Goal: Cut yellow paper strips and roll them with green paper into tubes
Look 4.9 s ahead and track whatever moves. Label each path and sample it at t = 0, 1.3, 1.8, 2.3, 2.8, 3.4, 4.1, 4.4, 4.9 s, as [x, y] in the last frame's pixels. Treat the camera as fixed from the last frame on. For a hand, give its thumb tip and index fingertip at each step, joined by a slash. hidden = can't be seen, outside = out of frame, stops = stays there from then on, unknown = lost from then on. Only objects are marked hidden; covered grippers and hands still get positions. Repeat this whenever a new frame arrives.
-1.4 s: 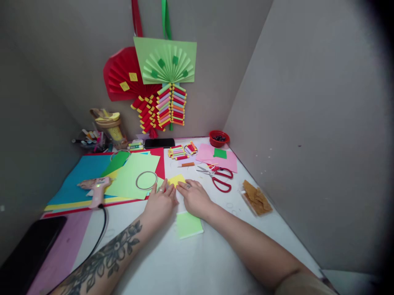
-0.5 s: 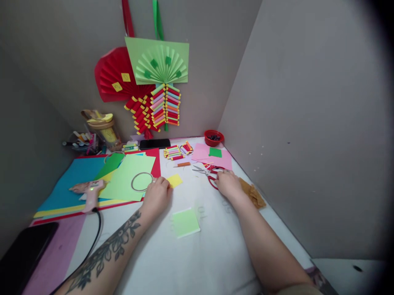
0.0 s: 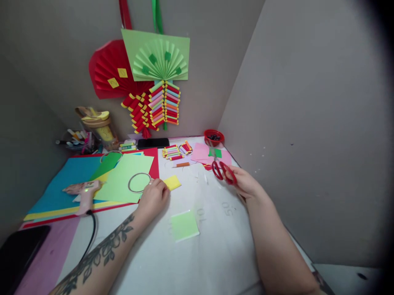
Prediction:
red-handled scissors: [220, 170] [197, 185] [198, 187] [198, 187] [197, 185] [196, 186] [196, 186] [195, 186] [190, 188]
left hand: [167, 189]/[166, 193] [169, 190]/[177, 187] stops
right hand: [223, 171]/[223, 175] [210, 192]/[197, 189] [211, 193]/[197, 190] [209, 192]/[198, 190] [209, 190]/[197, 187] [207, 190]/[196, 189] [206, 191]/[195, 190] [204, 191]/[194, 191] [201, 193]/[190, 192]

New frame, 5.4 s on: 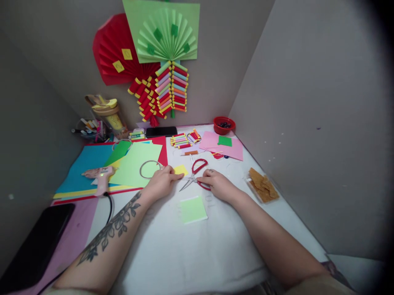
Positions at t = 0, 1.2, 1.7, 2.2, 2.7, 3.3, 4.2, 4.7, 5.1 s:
red-handled scissors: [195, 176] [212, 162] [214, 163] [214, 163] [214, 163] [214, 163] [214, 163] [214, 163] [212, 161]
left hand: [176, 178]/[185, 175] [175, 178]/[174, 180] [180, 181]/[181, 182] [176, 181]/[176, 183] [175, 177]/[176, 179] [173, 174]/[173, 177] [174, 180]/[179, 179] [172, 183]/[175, 182] [170, 178]/[176, 178]
right hand: [207, 181]/[195, 180] [220, 171]/[212, 161] [196, 185]/[193, 187] [194, 185]/[189, 182] [188, 174]/[187, 176] [189, 172]/[188, 172] [187, 175]/[182, 175] [194, 176]/[190, 175] [213, 165]/[211, 161]

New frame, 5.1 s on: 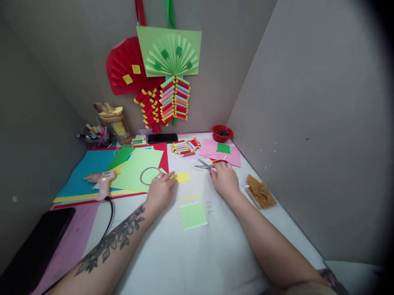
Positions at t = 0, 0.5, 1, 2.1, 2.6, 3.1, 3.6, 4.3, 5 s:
red-handled scissors: [212, 167] [216, 164] [208, 178] [205, 179] [206, 180] [207, 181] [209, 174] [208, 172] [206, 175]
left hand: [172, 184]/[177, 184] [173, 178]/[173, 179] [178, 182]/[183, 182] [181, 184]/[185, 181] [180, 184]/[186, 181] [181, 184]/[186, 181] [175, 182]/[178, 178] [180, 182]/[177, 183] [176, 181]/[175, 184]
right hand: [213, 171]/[211, 168] [220, 170]/[219, 169] [217, 182]/[217, 184] [216, 183]/[210, 185] [216, 184]/[211, 187] [218, 185]/[212, 188] [218, 179]/[212, 178] [216, 176]/[211, 176] [215, 179]/[210, 181]

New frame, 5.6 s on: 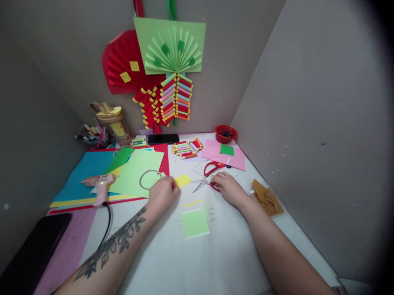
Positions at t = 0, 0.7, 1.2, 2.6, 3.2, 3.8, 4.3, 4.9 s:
red-handled scissors: [208, 179] [207, 180] [206, 181] [204, 178] [203, 180] [201, 183] [200, 183] [203, 205]
left hand: [174, 186]/[174, 188] [183, 187]/[187, 186] [182, 187]/[187, 185] [181, 185]/[185, 183] stops
right hand: [218, 183]/[212, 185] [217, 184]/[210, 186] [217, 186]/[210, 189] [215, 182]/[207, 184] [214, 184]/[206, 186] [211, 186]/[203, 190] [211, 187]/[203, 190] [212, 204]/[210, 201]

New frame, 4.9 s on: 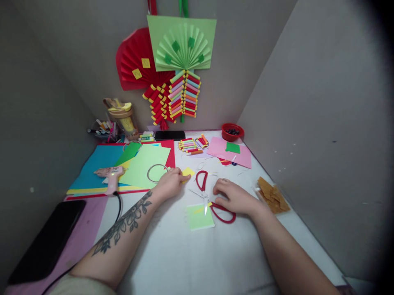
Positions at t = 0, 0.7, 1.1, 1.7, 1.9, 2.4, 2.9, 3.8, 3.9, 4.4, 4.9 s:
red-handled scissors: [208, 198] [210, 176] [210, 175] [208, 175] [206, 176] [204, 178] [202, 180] [203, 181] [209, 174] [222, 165] [224, 169]
left hand: [185, 180]/[191, 178] [183, 180]/[191, 176] [182, 180]/[191, 176] [182, 180]/[190, 176] [183, 179]/[191, 176] [182, 179]/[190, 173] [186, 180]/[190, 180] [185, 179]/[189, 182] [184, 179]/[189, 182] [181, 174]/[183, 175] [165, 181]/[164, 180]
right hand: [217, 198]/[215, 194] [221, 184]/[221, 185] [220, 180]/[220, 181] [219, 179]/[219, 181] [217, 181]/[216, 182] [216, 182]/[214, 183] [213, 183]/[211, 184] [214, 183]/[212, 186] [219, 178]/[217, 180] [223, 172]/[219, 169] [202, 174]/[196, 170]

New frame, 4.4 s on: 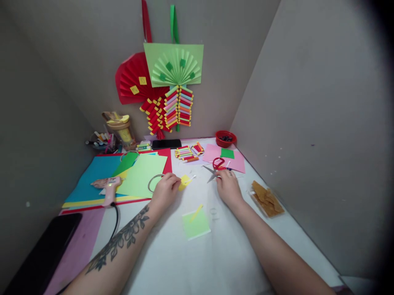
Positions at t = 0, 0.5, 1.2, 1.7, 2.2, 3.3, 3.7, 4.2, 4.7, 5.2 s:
red-handled scissors: [217, 171] [219, 175] [219, 175] [219, 175] [219, 175] [216, 173] [221, 163] [204, 174] [172, 166] hidden
left hand: [178, 181]/[181, 183] [163, 190]/[162, 189] [181, 188]/[177, 184] [178, 189]/[180, 187] [177, 186]/[180, 187] [178, 181]/[179, 183] [183, 183]/[184, 181] [209, 188]/[192, 160] [173, 159]/[172, 159] unknown
right hand: [218, 178]/[215, 176] [199, 181]/[192, 178] [200, 171]/[198, 168] [192, 185]/[191, 184] [193, 184]/[192, 185] [226, 181]/[224, 176] [231, 171]/[234, 167] [210, 181]/[212, 178] [194, 179]/[189, 172] [212, 171]/[213, 163]

